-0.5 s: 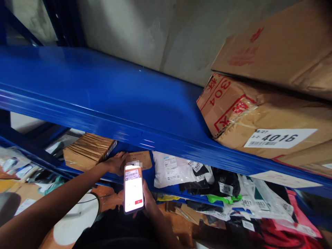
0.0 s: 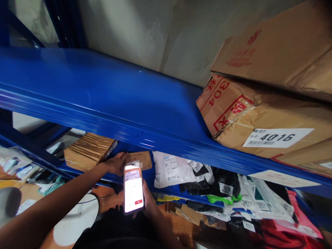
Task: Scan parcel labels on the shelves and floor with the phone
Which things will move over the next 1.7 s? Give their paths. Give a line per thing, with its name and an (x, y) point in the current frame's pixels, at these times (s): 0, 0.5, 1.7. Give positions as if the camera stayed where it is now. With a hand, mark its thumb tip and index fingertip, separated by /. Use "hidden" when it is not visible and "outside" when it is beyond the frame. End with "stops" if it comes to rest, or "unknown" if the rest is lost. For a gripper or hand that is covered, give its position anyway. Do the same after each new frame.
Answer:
smartphone: (133, 188) hidden (177, 188)
left hand: (120, 176)/(128, 153) (121, 177)/(128, 153) (111, 166)/(127, 144)

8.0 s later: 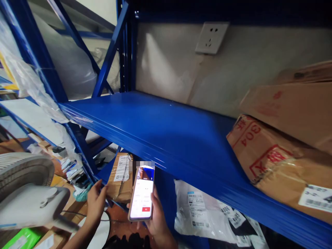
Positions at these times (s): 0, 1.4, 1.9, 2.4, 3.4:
smartphone: (143, 192) (141, 200) stops
left hand: (112, 183)/(109, 178) (121, 179)/(126, 172) (121, 179)/(127, 170) (117, 178)/(125, 168) (117, 183)/(129, 173)
right hand: (151, 191)/(144, 178) (128, 162)/(130, 165) (127, 155)/(130, 155) (128, 157)/(131, 155) (130, 158)/(133, 157)

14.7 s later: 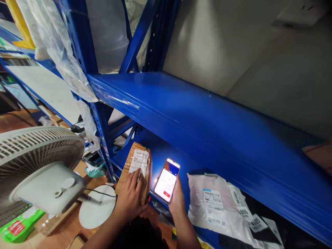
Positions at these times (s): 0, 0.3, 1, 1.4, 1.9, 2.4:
smartphone: (167, 181) (165, 183) (164, 190) stops
tape-wrapped brown parcel with white label: (135, 173) (136, 172) (136, 171) (136, 172) (136, 169) (140, 167)
left hand: (145, 197)/(143, 176) (144, 196)/(144, 175) (144, 196)/(144, 175) (144, 196)/(144, 176) (153, 192)/(146, 165) (152, 170)/(148, 155)
right hand: (176, 172)/(165, 174) (167, 170)/(167, 171) (146, 152)/(148, 153) (146, 152)/(148, 154) (147, 151)/(149, 152) (149, 149)/(150, 149)

